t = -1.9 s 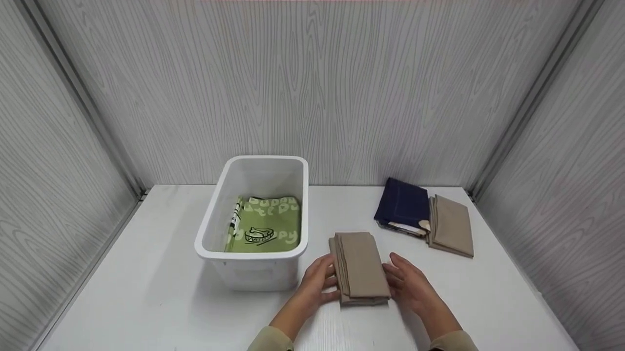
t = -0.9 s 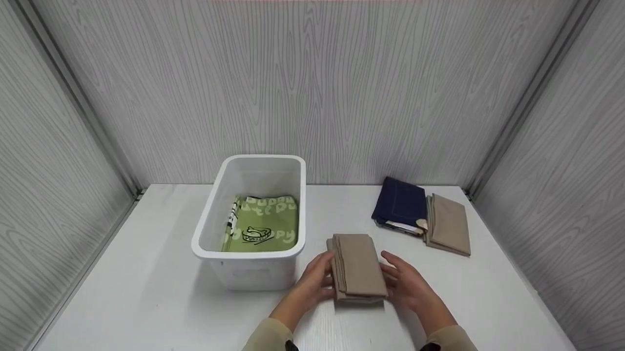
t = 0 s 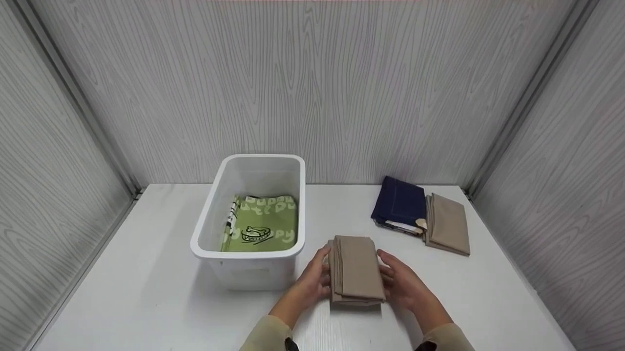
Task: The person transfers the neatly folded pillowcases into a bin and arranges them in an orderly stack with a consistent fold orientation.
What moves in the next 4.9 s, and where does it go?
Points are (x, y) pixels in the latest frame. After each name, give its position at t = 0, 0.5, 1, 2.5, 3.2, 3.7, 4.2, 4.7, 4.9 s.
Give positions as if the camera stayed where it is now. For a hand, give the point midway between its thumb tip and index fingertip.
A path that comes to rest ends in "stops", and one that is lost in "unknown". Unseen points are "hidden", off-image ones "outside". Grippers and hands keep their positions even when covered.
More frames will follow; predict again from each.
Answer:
folded beige pillowcase: (356, 269) (356, 271) (356, 272) (356, 272) (358, 268) (358, 264) (357, 259) stops
left hand: (329, 247) (330, 243) (334, 244) (342, 264) (343, 260) (342, 256) (341, 252) stops
right hand: (375, 249) (370, 250) (367, 255) (367, 261) (369, 257) (369, 254) (368, 250) stops

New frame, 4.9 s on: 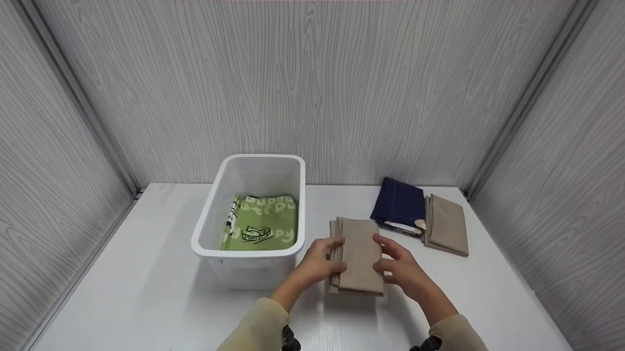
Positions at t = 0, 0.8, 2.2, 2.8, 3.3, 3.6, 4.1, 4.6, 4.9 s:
folded beige pillowcase: (357, 254) (359, 252) (361, 240) (362, 237) (360, 234) (358, 231) (354, 229) (348, 228) (344, 226)
left hand: (341, 247) (343, 244) (345, 232) (345, 229) (343, 226) (341, 224) (336, 222) (330, 220) (326, 219)
right hand: (369, 246) (371, 242) (375, 230) (374, 227) (373, 223) (371, 221) (368, 219) (362, 216) (359, 215)

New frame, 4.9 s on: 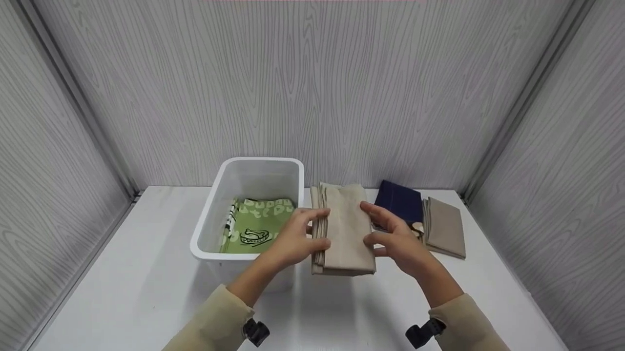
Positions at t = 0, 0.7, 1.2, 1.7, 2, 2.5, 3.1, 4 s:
folded beige pillowcase: (343, 228) (334, 226) (326, 224) (319, 223) (314, 222) (306, 221) (298, 217) hidden
left hand: (325, 221) (317, 220) (309, 218) (302, 216) (297, 216) (289, 214) (281, 211) unknown
right hand: (357, 218) (349, 215) (341, 213) (335, 212) (331, 212) (323, 210) (316, 207) unknown

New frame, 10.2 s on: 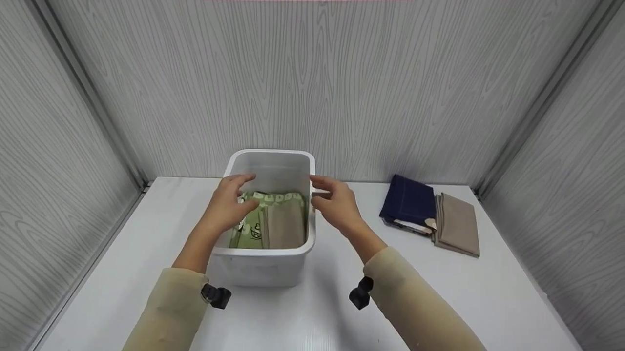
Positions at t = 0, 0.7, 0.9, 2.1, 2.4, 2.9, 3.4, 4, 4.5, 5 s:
folded navy pillowcase: (408, 204) (408, 204) (408, 204) (408, 204) (413, 203) (404, 209) (396, 217) (392, 221) (388, 226) (385, 229)
left hand: (252, 183) (357, 210) (380, 227) (392, 229) (395, 231) (393, 234) (388, 244) (386, 249) (382, 255) (379, 261)
right hand: (307, 183) (371, 203) (387, 213) (407, 225) (406, 226) (400, 233) (395, 241) (393, 247) (390, 252) (389, 258)

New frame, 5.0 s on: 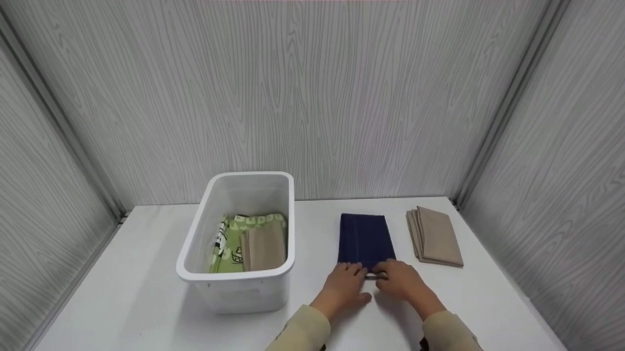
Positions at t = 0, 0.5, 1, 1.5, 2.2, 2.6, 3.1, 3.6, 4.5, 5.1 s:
folded navy pillowcase: (366, 244) (364, 247) (360, 252) (357, 258) stops
left hand: (363, 277) (359, 281) (357, 287) (353, 295) (356, 286) (336, 254) (325, 249) stops
right hand: (372, 273) (370, 278) (369, 286) (367, 292) (372, 273) (388, 257) stops

